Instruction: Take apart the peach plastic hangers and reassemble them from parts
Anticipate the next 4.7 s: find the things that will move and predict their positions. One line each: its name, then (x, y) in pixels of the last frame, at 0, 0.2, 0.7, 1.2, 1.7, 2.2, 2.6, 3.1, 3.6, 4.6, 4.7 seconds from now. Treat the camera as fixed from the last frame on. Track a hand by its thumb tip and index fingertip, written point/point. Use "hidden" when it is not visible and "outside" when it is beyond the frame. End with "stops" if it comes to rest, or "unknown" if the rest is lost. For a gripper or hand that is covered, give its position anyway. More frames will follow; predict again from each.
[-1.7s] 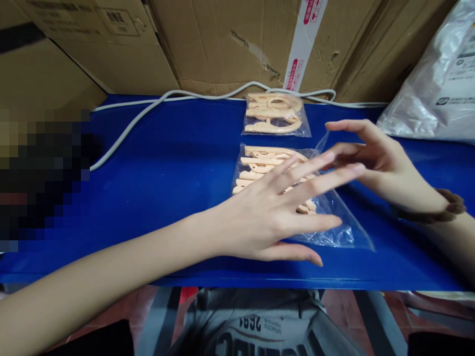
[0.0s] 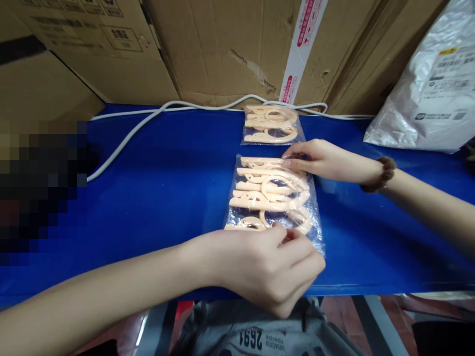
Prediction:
clear plastic hanger bag: (275, 200) (285, 207) (303, 94) (278, 110) (277, 112) (277, 110) (280, 106) (282, 110) stops
bunch of folded peach hangers: (271, 196) (280, 200) (301, 91) (276, 109) (275, 110) (274, 109) (278, 104) stops
left hand: (308, 272)/(295, 256) (330, 297)/(322, 260) (338, 134)/(325, 146) (303, 133)/(298, 137) (287, 133)/(300, 129) (284, 130)/(299, 124) (281, 154)/(289, 128) (272, 190)/(268, 157) stops
right hand: (283, 163)/(283, 166) (286, 160)/(291, 167) (310, 52)/(302, 63) (284, 84)/(286, 79) (267, 87)/(284, 98) (271, 77)/(283, 95) (301, 99)/(297, 95) (287, 192)/(280, 160) (287, 193)/(279, 162) unknown

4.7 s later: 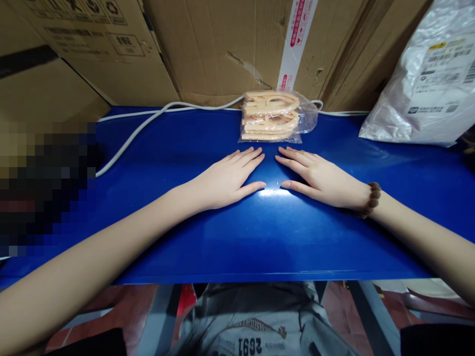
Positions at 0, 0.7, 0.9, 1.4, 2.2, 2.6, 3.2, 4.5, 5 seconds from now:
clear plastic hanger bag: (275, 107) (275, 107) (275, 107) (275, 107) (277, 108) (282, 101) (269, 187) (158, 195) (242, 192)
bunch of folded peach hangers: (271, 105) (271, 105) (271, 105) (271, 105) (273, 106) (281, 101) (265, 185) (286, 201) (288, 217)

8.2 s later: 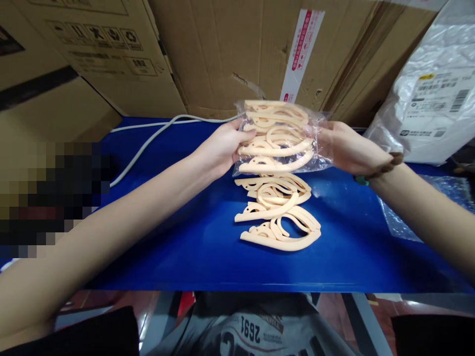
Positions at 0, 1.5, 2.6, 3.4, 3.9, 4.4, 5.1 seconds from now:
clear plastic hanger bag: (281, 137) (267, 199) (419, 194) (411, 194) (407, 191) (416, 176) (416, 176)
bunch of folded peach hangers: (276, 137) (269, 199) (275, 199) (275, 198) (274, 195) (276, 191) (276, 191)
peach folding hanger: hidden hidden (244, 219) (253, 210) (254, 202) (269, 188) (329, 77)
left hand: (258, 135)/(264, 122) (217, 160)/(217, 99) (224, 267)/(252, 198) (250, 230)/(258, 188) (246, 222)/(258, 178) (265, 206)/(274, 161) (277, 69)/(284, 69)
right hand: (295, 129)/(291, 134) (347, 117)/(333, 138) (396, 163)/(400, 152) (389, 218)/(393, 197) (379, 217)/(382, 199) unknown

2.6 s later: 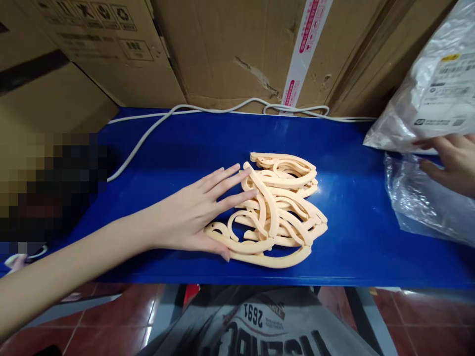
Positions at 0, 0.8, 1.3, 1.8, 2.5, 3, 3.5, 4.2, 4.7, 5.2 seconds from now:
clear plastic hanger bag: (434, 188) (432, 188) (429, 185) (441, 169) stops
peach folding hanger: (249, 213) (259, 204) (260, 196) (275, 181) (345, 56) (332, 105) (335, 124) (344, 139) (364, 102) (316, 55)
small peach hanger clip: hidden hidden hidden hidden (270, 63) (291, 85) (280, 104) (258, 109) (243, 127) (245, 127)
peach hanger hook: hidden hidden hidden hidden (338, 87) (309, 159) (332, 156) (373, 134) (414, 112) (315, 81)
left hand: (229, 260)/(257, 191) (256, 224)/(264, 181) (251, 216)/(264, 171) (271, 200)/(281, 153) (286, 49)/(294, 49) (305, 34)/(320, 72) (288, 69)/(301, 85) (262, 88)/(269, 106) (250, 116)/(241, 120) (281, 60)/(295, 98)
right hand: (407, 156)/(412, 143) (399, 213)/(403, 191) (388, 211)/(391, 193) unknown

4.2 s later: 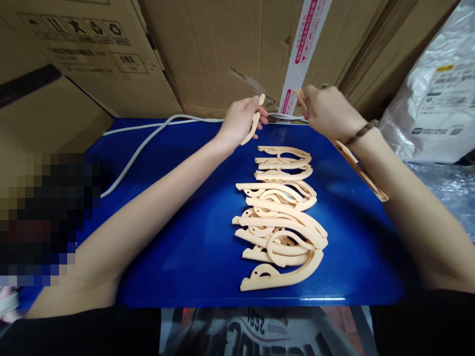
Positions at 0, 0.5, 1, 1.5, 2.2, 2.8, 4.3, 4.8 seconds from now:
peach folding hanger: (341, 148) (361, 113) (311, 66) (275, 82) (254, 115) (284, 108) (287, 103) (323, 99)
small peach hanger clip: (254, 121) (240, 136) (241, 138) stops
peach hanger arm: hidden hidden hidden (294, 82) (315, 136) stops
peach hanger hook: (373, 145) (412, 125) (311, 92) (271, 98) (270, 108) (269, 118) (280, 136) (280, 136)
small peach hanger clip: hidden hidden hidden hidden hidden (283, 132) (269, 125) (236, 125)
left hand: (258, 98)/(265, 117) (247, 124)/(238, 129) (276, 73)/(291, 110) (274, 100)/(286, 91) (269, 95)/(264, 116) (269, 88)/(274, 105) (276, 110)/(283, 117) (248, 120)/(252, 126)
right hand: (305, 107)/(301, 103) (369, 26)/(342, 26) (399, 11)/outside (297, 88)/(296, 80) (307, 129)/(313, 130) (274, 96)/(283, 115) (293, 105)/(292, 106) (315, 90)/(314, 99)

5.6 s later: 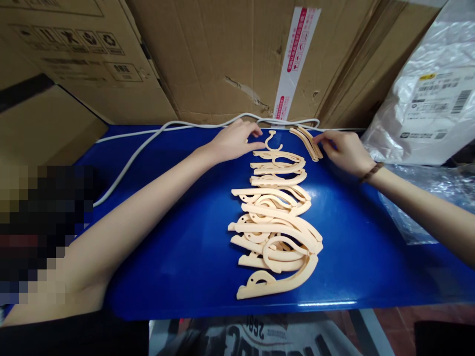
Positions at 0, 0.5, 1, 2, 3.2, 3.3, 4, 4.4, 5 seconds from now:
peach folding hanger: (279, 159) (281, 160) (280, 164) (316, 127) (350, 140) (345, 133) (299, 94) (263, 114) (269, 115)
small peach hanger clip: hidden hidden hidden (272, 123) (237, 137) hidden hidden hidden hidden
left hand: (262, 144)/(259, 137) (264, 162)/(264, 159) (265, 169)/(267, 161) (269, 102)/(271, 107) (258, 125)/(251, 123) (272, 115)/(267, 127) (285, 121)/(290, 133) (266, 127)/(266, 119) (261, 149)/(270, 134)
right hand: (322, 144)/(311, 145) (309, 152)/(310, 143) (292, 158)/(293, 155) (316, 117)/(311, 125) (301, 111)/(303, 118) (308, 91)/(307, 99) (337, 59)/(329, 55) (276, 122)/(273, 111) (284, 117)/(292, 133)

